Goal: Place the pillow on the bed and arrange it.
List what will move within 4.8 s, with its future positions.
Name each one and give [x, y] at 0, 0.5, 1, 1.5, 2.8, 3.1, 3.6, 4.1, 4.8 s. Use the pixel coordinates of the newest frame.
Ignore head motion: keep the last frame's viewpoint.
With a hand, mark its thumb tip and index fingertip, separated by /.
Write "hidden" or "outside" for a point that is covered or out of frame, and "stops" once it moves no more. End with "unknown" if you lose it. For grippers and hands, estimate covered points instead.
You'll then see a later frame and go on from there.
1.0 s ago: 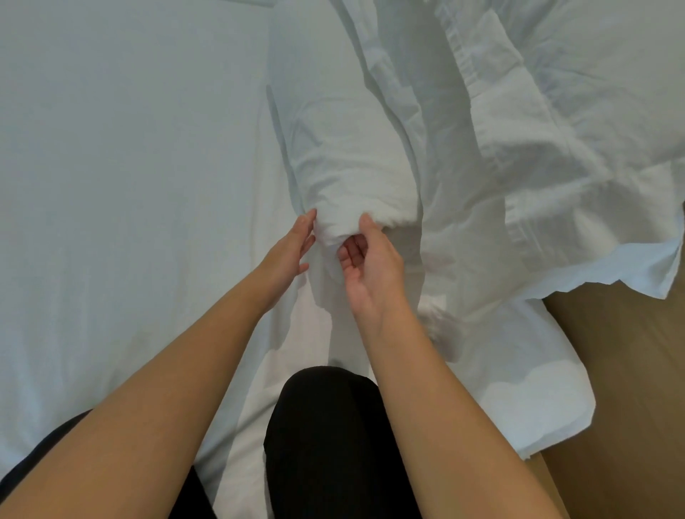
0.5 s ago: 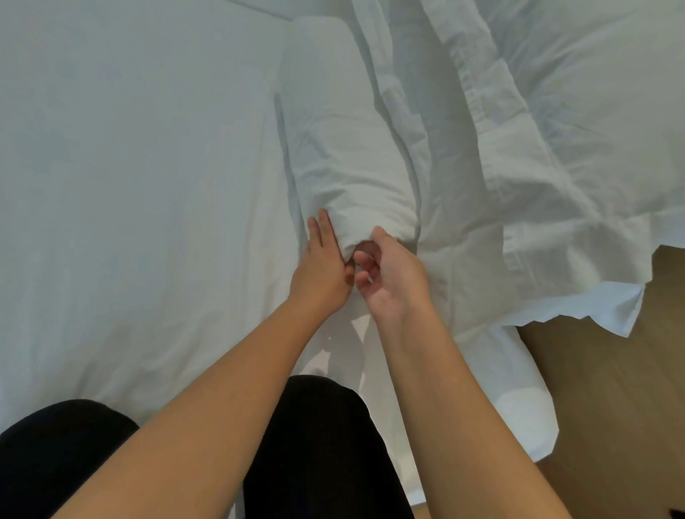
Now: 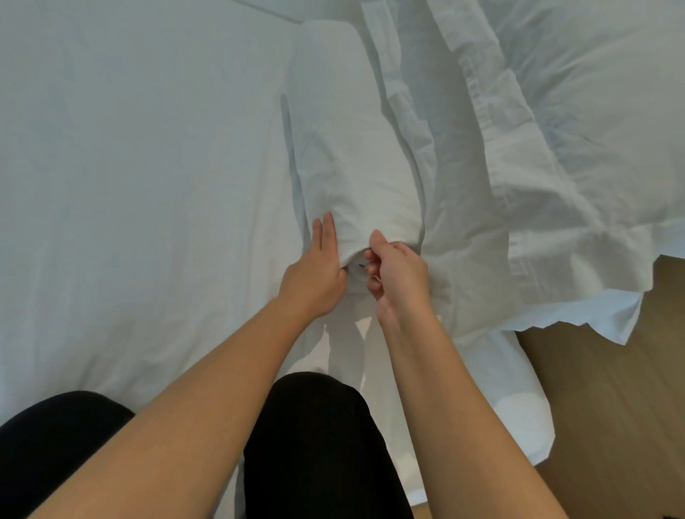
small white bolster pillow: [351, 144] [349, 145] [349, 143] [350, 143] [352, 139] [355, 136] [354, 144] [345, 145] [357, 187]
left hand: [339, 260]/[325, 213] [327, 259]/[331, 217] [327, 240]/[326, 211] [350, 228]/[331, 209] [355, 174]/[335, 162] [352, 160]/[345, 173] [340, 198]/[322, 185] [346, 220]/[316, 205] [310, 108]/[298, 99]
right hand: [370, 235]/[372, 250] [362, 236]/[360, 241] [382, 223]/[383, 235] [377, 233]/[370, 243] [335, 238]/[329, 240] [350, 230]/[340, 259] [397, 266]/[371, 251] [341, 191]/[344, 159] [329, 78]/[339, 56]

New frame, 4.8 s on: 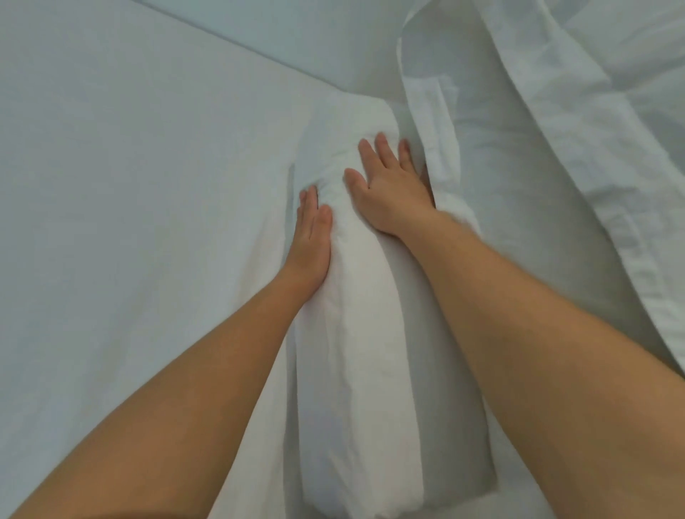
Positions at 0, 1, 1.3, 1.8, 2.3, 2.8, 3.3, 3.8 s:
small white bolster pillow: [372, 284] [362, 259] [372, 239] [372, 239] hidden hidden hidden hidden
left hand: [322, 204]/[308, 186] [338, 501]/[337, 422] outside/[393, 491] unknown
right hand: [352, 169]/[368, 139] [346, 476]/[357, 385] outside unknown

